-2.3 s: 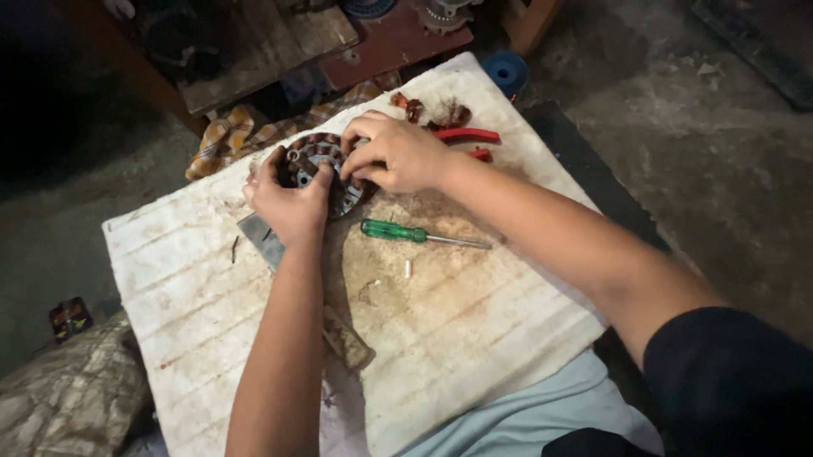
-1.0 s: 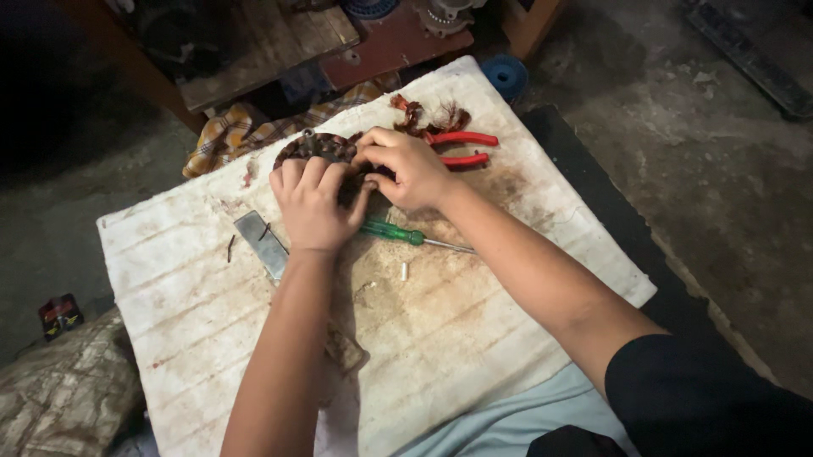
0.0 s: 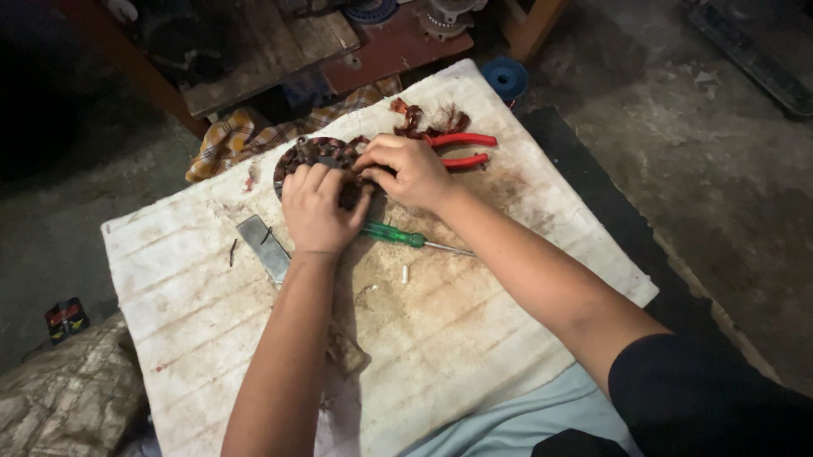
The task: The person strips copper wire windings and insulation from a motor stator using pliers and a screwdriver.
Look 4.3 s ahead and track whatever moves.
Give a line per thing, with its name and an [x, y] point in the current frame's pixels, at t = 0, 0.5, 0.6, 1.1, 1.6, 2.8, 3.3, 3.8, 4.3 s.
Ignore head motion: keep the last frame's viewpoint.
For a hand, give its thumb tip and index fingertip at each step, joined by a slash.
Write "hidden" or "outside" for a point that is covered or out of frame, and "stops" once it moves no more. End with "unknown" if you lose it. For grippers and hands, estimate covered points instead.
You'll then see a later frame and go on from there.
red-handled cutting pliers: [451, 149] [451, 149] [451, 149] [451, 149] [451, 149] [425, 158] [467, 110] [405, 166] [391, 167]
left hand: [367, 191]/[348, 184] [368, 190]/[345, 182] [368, 190]/[345, 182] [364, 189]/[341, 178] [362, 185]/[336, 182] [337, 175]/[273, 144] [334, 172]/[274, 146] [335, 173]/[279, 148] [333, 175]/[280, 149]
right hand: [365, 173]/[360, 166] [364, 175]/[360, 166] [367, 179]/[353, 168] [365, 168]/[358, 165] [377, 164]/[368, 157] [451, 180]/[445, 150] [465, 125]/[464, 108] [449, 197]/[435, 171] [426, 173]/[420, 164]

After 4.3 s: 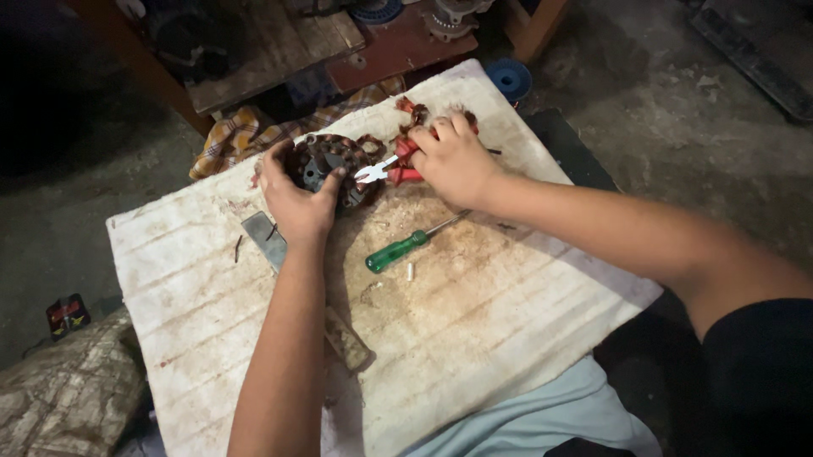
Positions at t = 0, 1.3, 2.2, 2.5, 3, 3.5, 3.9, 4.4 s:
red-handled cutting pliers: [400, 163] [407, 226] [405, 222] [406, 218] [439, 174] [418, 113] [420, 113] [426, 127]
left hand: [340, 171]/[288, 144] [336, 164]/[294, 144] [339, 170]/[296, 149] [339, 170]/[296, 146] [350, 164]/[281, 140] [340, 157]/[294, 144] [328, 150]/[283, 144] [273, 147]/[285, 129]
right hand: [434, 170]/[428, 160] [459, 228]/[383, 239] [429, 231]/[411, 232] [416, 254]/[396, 257] [454, 203]/[417, 195] [413, 147]/[419, 122] [413, 148]/[426, 120] [361, 192]/[362, 167]

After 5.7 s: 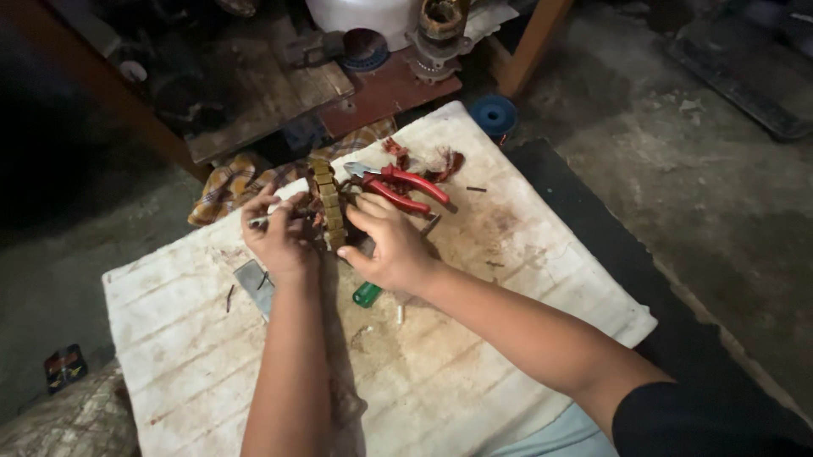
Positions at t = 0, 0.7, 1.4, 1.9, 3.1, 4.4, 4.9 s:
motor stator with copper windings: [327, 206] [317, 200] [319, 201] [320, 205] [313, 201] [304, 194] [305, 194]
green-handled screwdriver: [372, 291] [372, 291] [372, 291] [364, 295] [362, 181] [372, 263] [330, 310]
left hand: [284, 203]/[270, 201] [247, 196]/[272, 200] [331, 231]/[267, 165] [332, 239]/[261, 167] [336, 233]/[258, 165] [360, 229]/[268, 176] [337, 222]/[260, 182]
right hand: [342, 254]/[349, 209] [350, 240]/[342, 198] [356, 229]/[346, 197] [379, 303]/[352, 299] [442, 136]/[420, 162] [342, 275]/[359, 266] [296, 312]/[328, 298]

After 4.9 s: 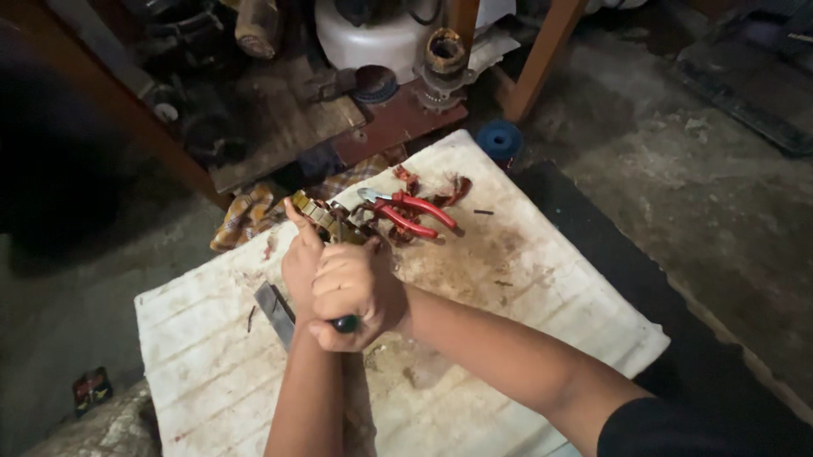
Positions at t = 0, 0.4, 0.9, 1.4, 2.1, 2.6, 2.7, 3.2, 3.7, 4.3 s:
green-handled screwdriver: [346, 320] [387, 253] [386, 207] [385, 180] [375, 263] [403, 271] stops
left hand: [352, 245]/[281, 208] [369, 238]/[277, 207] [376, 240]/[283, 198] [377, 242]/[288, 196] [363, 240]/[276, 199] [369, 244]/[282, 197] [371, 245]/[283, 198] [367, 243]/[283, 199] stops
right hand: [314, 328]/[344, 315] [354, 270]/[367, 271] [395, 177]/[403, 201] [428, 113]/[433, 144] [355, 274]/[377, 270] [326, 233]/[330, 205] [327, 233]/[331, 210] [338, 221]/[338, 225] [343, 217]/[348, 214] [328, 237]/[334, 227]

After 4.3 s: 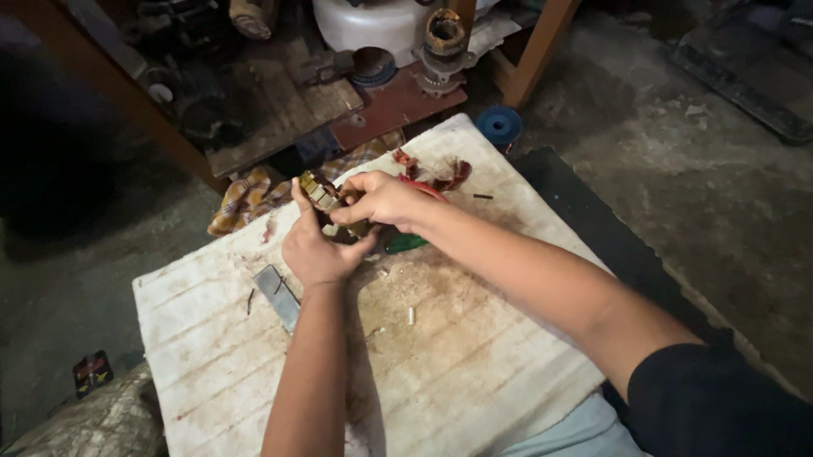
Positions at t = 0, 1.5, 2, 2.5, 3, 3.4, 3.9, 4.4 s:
right hand: [334, 216]/[339, 207] [350, 197]/[364, 208] [347, 195]/[358, 200] [358, 195]/[368, 185] [351, 184]/[344, 186] [354, 173]/[359, 189] [348, 189]/[367, 198] [365, 188]/[340, 171]

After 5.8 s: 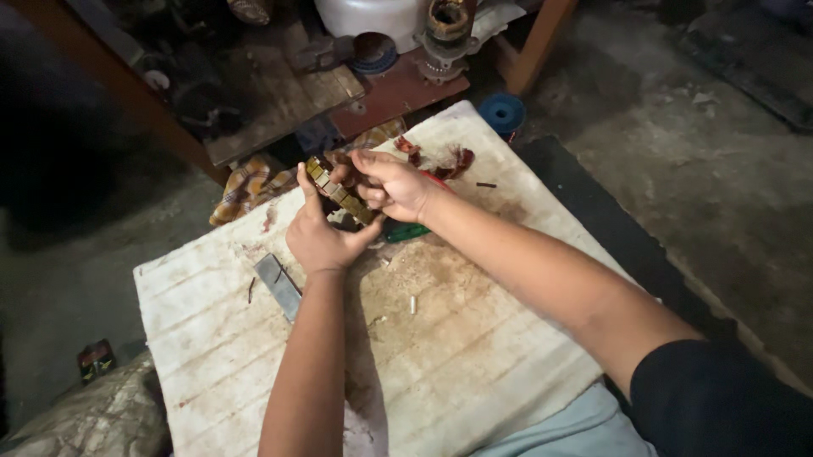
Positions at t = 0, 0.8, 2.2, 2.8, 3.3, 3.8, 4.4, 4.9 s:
motor stator with copper windings: [339, 193] [340, 193] [337, 199] [354, 215] [352, 209] [338, 203] [331, 203] [328, 203]
red-handled cutting pliers: [434, 182] [434, 182] [414, 177] [443, 142] [459, 137] [435, 163] [412, 208] [410, 217]
left hand: [378, 218]/[295, 164] [381, 213]/[293, 161] [335, 245]/[336, 150] [328, 199]/[272, 188] [348, 193]/[291, 168] [345, 196]/[295, 171] [336, 196]/[296, 179] [332, 197]/[292, 181]
right hand: [357, 152]/[345, 166] [387, 128]/[392, 125] [410, 202]/[408, 174] [438, 160]/[436, 144] [433, 191]/[434, 169] [425, 214]/[433, 193] [448, 217]/[406, 223] [431, 219]/[409, 232]

